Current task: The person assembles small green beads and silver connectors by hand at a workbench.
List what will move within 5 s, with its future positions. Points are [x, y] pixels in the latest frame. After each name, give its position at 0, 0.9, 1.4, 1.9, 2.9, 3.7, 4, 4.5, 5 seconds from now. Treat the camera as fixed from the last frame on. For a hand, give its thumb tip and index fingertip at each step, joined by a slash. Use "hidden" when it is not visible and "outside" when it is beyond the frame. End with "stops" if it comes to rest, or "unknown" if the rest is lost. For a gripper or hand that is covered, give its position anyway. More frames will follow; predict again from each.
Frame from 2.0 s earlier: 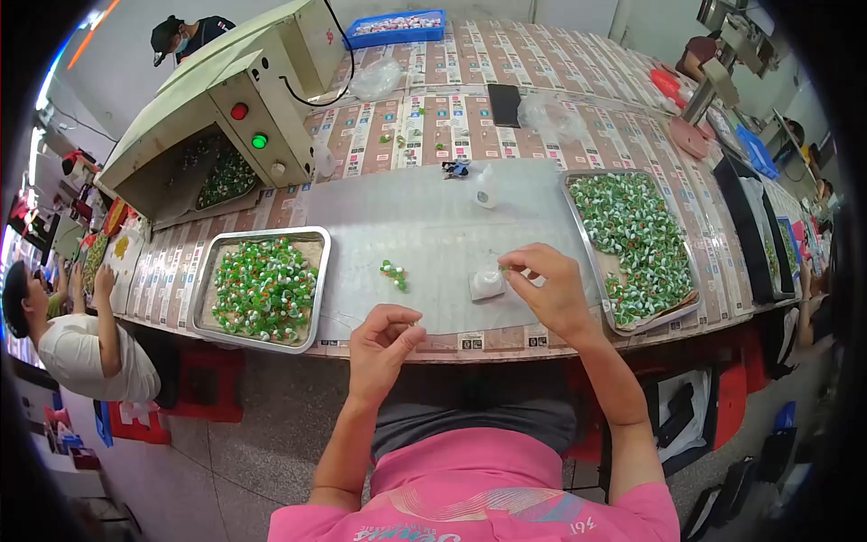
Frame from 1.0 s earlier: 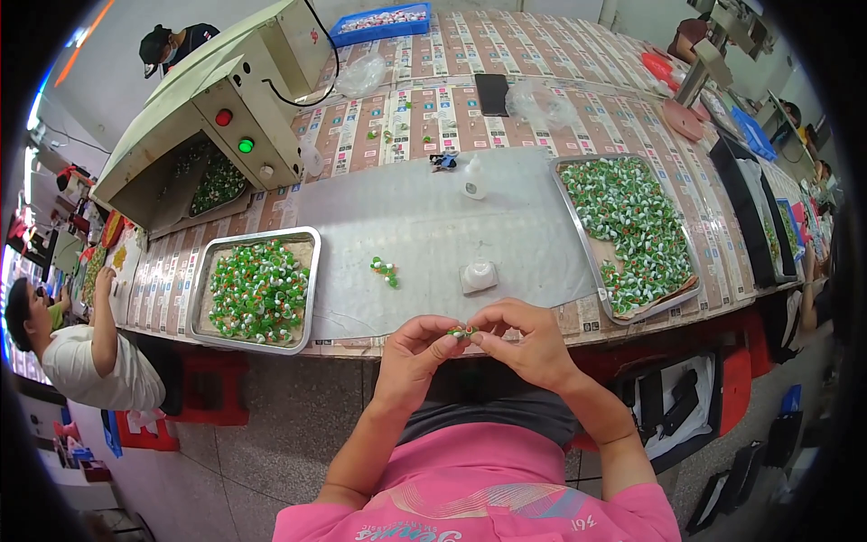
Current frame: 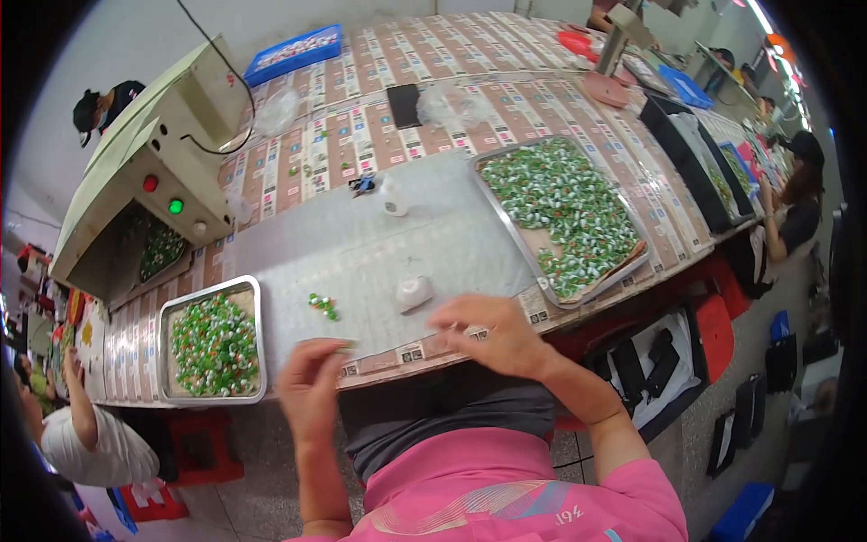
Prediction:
green and white bead: hidden hidden hidden [232, 388] [328, 404] [348, 422] [340, 424] hidden hidden
small green and silver connector: hidden [472, 282] [354, 372] [298, 338] [332, 402] [357, 420] [351, 423] hidden hidden
left hand: [341, 357]/[337, 346] [251, 368]/[242, 350] [243, 349]/[245, 338] [240, 390]/[233, 377] [320, 408]/[328, 392] [350, 430]/[351, 412] [346, 431]/[342, 413] [208, 397]/[200, 388] [190, 394]/[179, 382]
right hand: [447, 339]/[438, 322] [481, 282]/[473, 272] [360, 378]/[355, 363] [315, 345]/[303, 336] [343, 409]/[335, 394] [362, 430]/[353, 411] [361, 429]/[344, 411] [554, 289]/[546, 275] [538, 278]/[533, 273]

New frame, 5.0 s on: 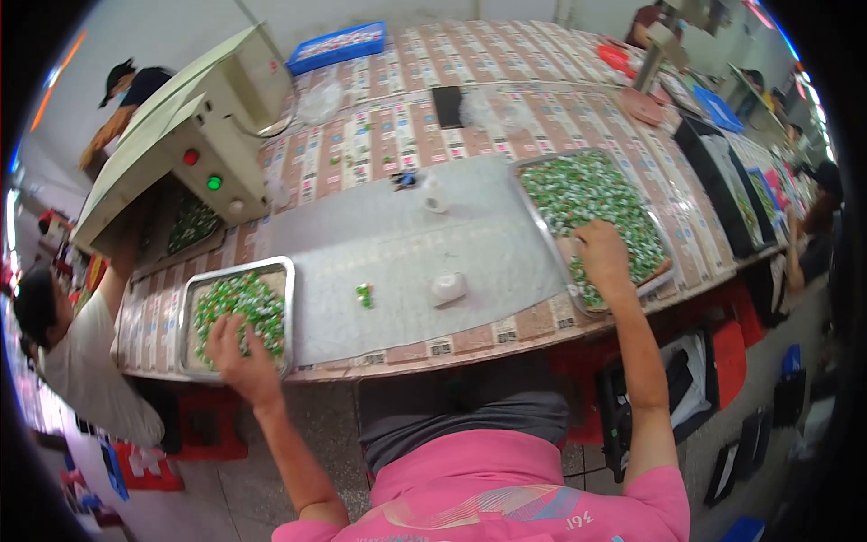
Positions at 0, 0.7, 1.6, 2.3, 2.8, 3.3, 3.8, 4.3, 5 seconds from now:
green and white bead: hidden hidden [363, 360] [391, 348] [417, 351] [425, 362] [430, 363] [391, 336] hidden
small green and silver connector: hidden [493, 301] [397, 284] [401, 344] [424, 346] [430, 359] [439, 361] [398, 334] hidden
left hand: [245, 329]/[235, 317] [358, 311]/[358, 293] [358, 364]/[364, 352] [382, 351]/[390, 339] [410, 354]/[417, 343] [420, 364]/[420, 351] [433, 372]/[430, 352] [386, 344]/[380, 334] [259, 357]/[253, 341]
right hand: [584, 243]/[579, 238] [499, 308]/[494, 291] [413, 292]/[403, 281] [413, 350]/[402, 333] [434, 350]/[425, 336] [437, 364]/[429, 351] [448, 367]/[443, 352] [556, 306]/[554, 292] [590, 272]/[585, 266]

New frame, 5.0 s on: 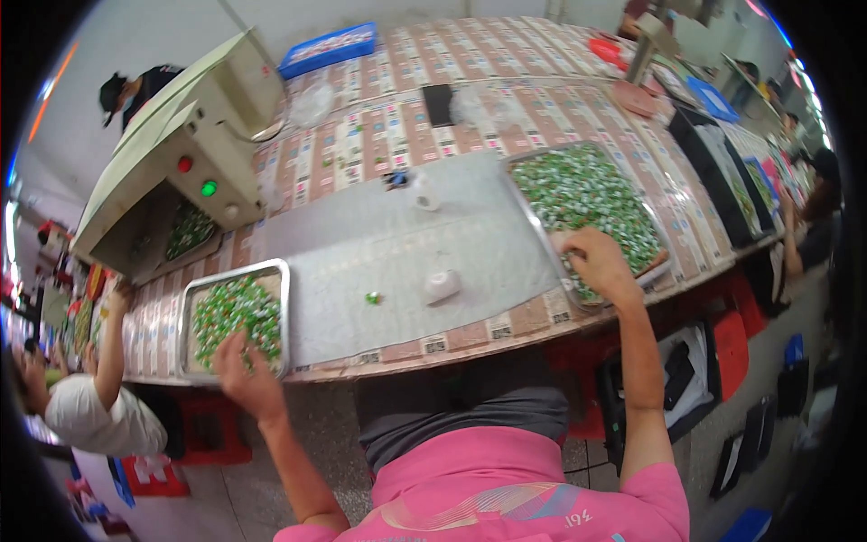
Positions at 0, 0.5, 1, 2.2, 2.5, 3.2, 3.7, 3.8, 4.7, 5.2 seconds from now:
green and white bead: [373, 297] hidden hidden [428, 339] [433, 340] [440, 354] [389, 361] [370, 361] hidden hidden
small green and silver connector: hidden hidden [380, 281] [397, 344] [403, 341] [396, 356] [310, 425] [290, 428] hidden hidden
left hand: [248, 349]/[242, 333] [327, 318]/[330, 305] [329, 347]/[327, 335] [384, 347]/[390, 334] [388, 346]/[394, 334] [389, 361]/[389, 350] [301, 433]/[295, 423] [285, 435]/[278, 425] [149, 456]/[137, 450] [98, 329]/[81, 312]
right hand: [574, 257]/[570, 252] [500, 278]/[495, 266] [394, 287]/[385, 278] [406, 346]/[402, 334] [410, 346]/[404, 333] [401, 360]/[396, 347] [342, 442]/[332, 427] [341, 452]/[331, 438] outside [260, 534]/[258, 524]

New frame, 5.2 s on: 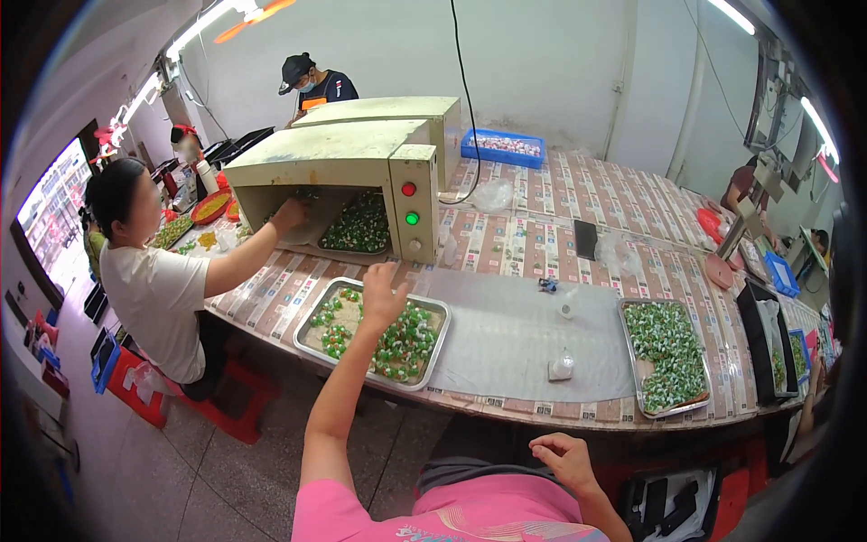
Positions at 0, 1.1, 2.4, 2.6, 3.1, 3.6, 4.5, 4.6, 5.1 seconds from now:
handful of green and white beads: hidden hidden hidden hidden [434, 295] [516, 336] [507, 339] stops
left hand: [404, 287]/[395, 265] [482, 182]/[471, 173] [534, 164]/[533, 161] [444, 192]/[444, 190] [523, 275]/[520, 275] [592, 334]/[596, 325] [576, 322]/[579, 310] [575, 322]/[577, 312] [575, 315]/[577, 306]
right hand: [536, 450]/[534, 444] [614, 321]/[610, 321] [626, 357]/[621, 354] [618, 357]/[614, 354] [619, 378]/[617, 372] [637, 389]/[637, 382] [666, 359]/[667, 354] [677, 353]/[678, 348] [671, 340]/[670, 338]

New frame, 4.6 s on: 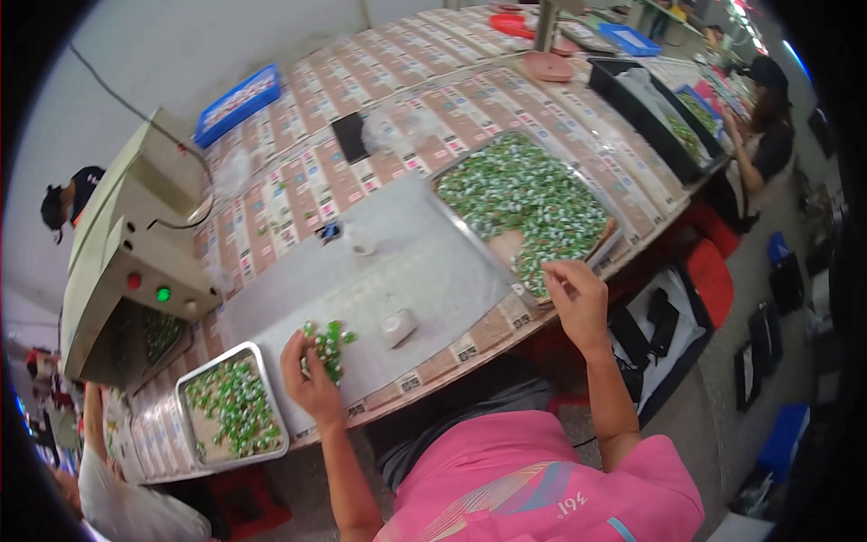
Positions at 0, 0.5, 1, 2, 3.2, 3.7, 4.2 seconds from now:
green and white bead: hidden hidden [310, 372] [302, 399] [329, 394] [342, 400] [339, 398]
small green and silver connector: hidden hidden hidden [309, 348] [329, 391] [345, 395] [344, 394]
left hand: [314, 351]/[305, 334] [298, 349]/[291, 334] [301, 381]/[298, 364] [300, 407]/[300, 390] [325, 401]/[326, 385] [343, 406]/[338, 392] [343, 407]/[333, 392]
right hand: [549, 283]/[546, 271] [529, 241]/[525, 239] [419, 318]/[412, 306] [321, 351]/[311, 343] [338, 396]/[330, 384] [352, 398]/[340, 388] [353, 398]/[343, 387]

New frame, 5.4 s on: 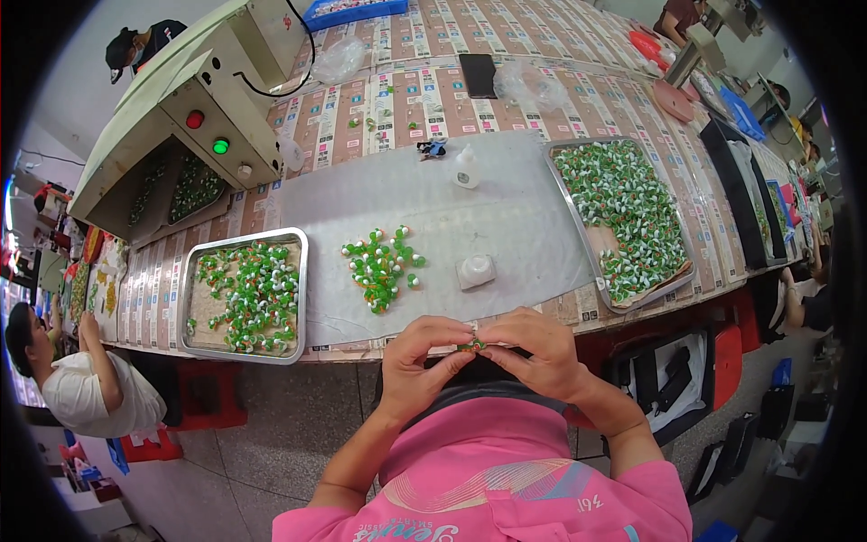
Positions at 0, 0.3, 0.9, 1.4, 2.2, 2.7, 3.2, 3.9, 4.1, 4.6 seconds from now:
green and white bead: hidden hidden hidden hidden hidden [421, 337] [449, 331] [474, 344] [477, 344] [479, 336]
small green and silver connector: hidden hidden hidden hidden [488, 264] [458, 268] [464, 328] [478, 337] [483, 338] [489, 335]
left hand: [470, 357]/[468, 337] [468, 360]/[467, 340] [286, 321]/[277, 313] [347, 318]/[343, 302] [407, 308]/[413, 291] [409, 339]/[419, 323] [440, 337]/[445, 319] [465, 346]/[468, 330] [471, 347]/[473, 335] [474, 345]/[473, 321]
right hand: [486, 353]/[486, 336] [490, 352]/[488, 333] [676, 260]/[675, 249] [639, 251]/[637, 241] [506, 276]/[497, 263] [475, 274]/[466, 262] [476, 333]/[470, 319] [488, 341]/[484, 326] [496, 339]/[488, 330] [495, 342]/[495, 325]

